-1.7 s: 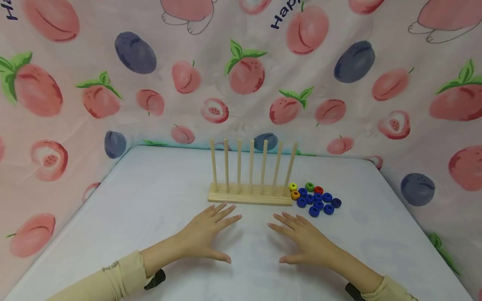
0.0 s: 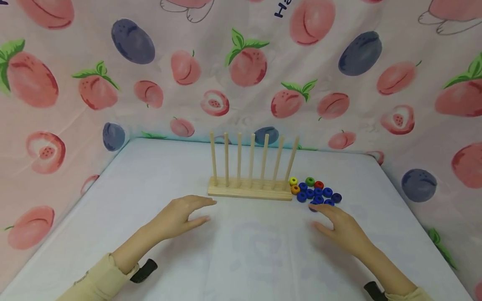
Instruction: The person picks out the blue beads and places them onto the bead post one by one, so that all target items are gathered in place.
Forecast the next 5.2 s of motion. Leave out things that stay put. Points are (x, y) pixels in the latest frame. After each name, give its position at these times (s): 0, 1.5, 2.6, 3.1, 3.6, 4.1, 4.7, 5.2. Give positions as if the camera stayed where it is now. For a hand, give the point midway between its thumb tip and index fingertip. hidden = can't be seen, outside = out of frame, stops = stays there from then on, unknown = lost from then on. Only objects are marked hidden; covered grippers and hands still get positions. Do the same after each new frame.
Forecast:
blue bead: (329, 203) (329, 203) (329, 205) (330, 206) (330, 205) (322, 201) (306, 196) (290, 188)
left hand: (214, 209) (216, 185) stops
right hand: (312, 213) (334, 203) (331, 204) (331, 206) (331, 206) (323, 204) (308, 196) (292, 188)

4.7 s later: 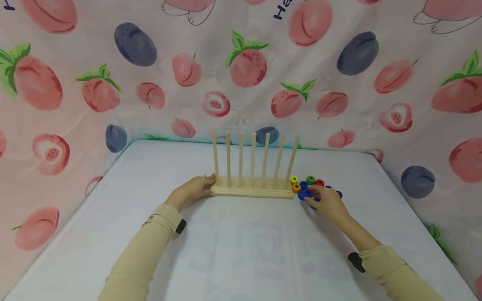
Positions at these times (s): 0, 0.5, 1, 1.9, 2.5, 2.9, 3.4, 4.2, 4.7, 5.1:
blue bead: (307, 193) (292, 186) (275, 181) (247, 169) (235, 146) (231, 140) (227, 133) (228, 129) (228, 131) (229, 183)
right hand: (308, 194) (293, 186) (275, 182) (248, 170) (236, 147) (231, 139) (229, 132) stops

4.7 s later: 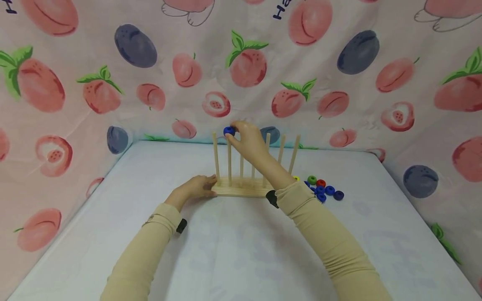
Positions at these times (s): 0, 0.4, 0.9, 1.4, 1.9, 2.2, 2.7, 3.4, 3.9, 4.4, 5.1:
blue bead: (229, 131) (230, 183) stops
right hand: (229, 131) (229, 131) (229, 132) (230, 134) (233, 139) (236, 143) (242, 156) (252, 176) (266, 182) (278, 185) (298, 185)

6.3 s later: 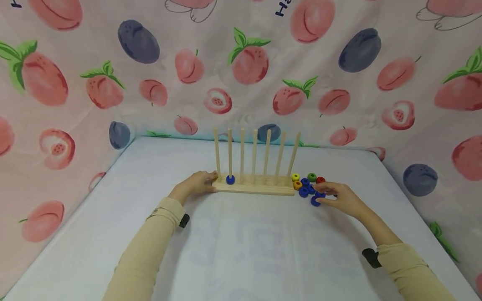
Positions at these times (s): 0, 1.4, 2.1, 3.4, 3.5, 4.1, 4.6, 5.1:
blue bead: (316, 201) (313, 204) (309, 202) (288, 192) (286, 190) (273, 189) (262, 184) (255, 174)
right hand: (315, 194) (312, 204) (309, 203) (288, 191) (286, 190) (273, 188) (261, 184) (255, 174)

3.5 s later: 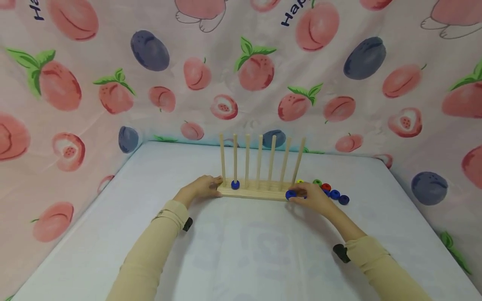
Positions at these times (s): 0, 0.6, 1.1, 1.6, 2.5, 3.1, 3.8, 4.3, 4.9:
blue bead: (291, 195) (278, 193) (266, 189) (259, 178) (247, 166) (242, 149) (237, 140) (235, 135) (235, 131)
right hand: (291, 195) (277, 193) (266, 189) (260, 178) (247, 166) (242, 150) (238, 140) (235, 135) (235, 131)

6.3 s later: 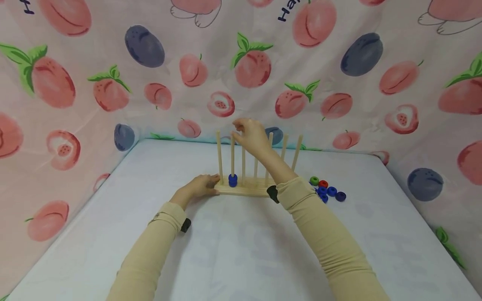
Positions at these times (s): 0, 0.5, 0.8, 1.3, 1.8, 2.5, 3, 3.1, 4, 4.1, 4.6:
right hand: (234, 128) (233, 129) (233, 129) (234, 132) (242, 138) (254, 152) (266, 158) (269, 159) (294, 162) (298, 162) (319, 165)

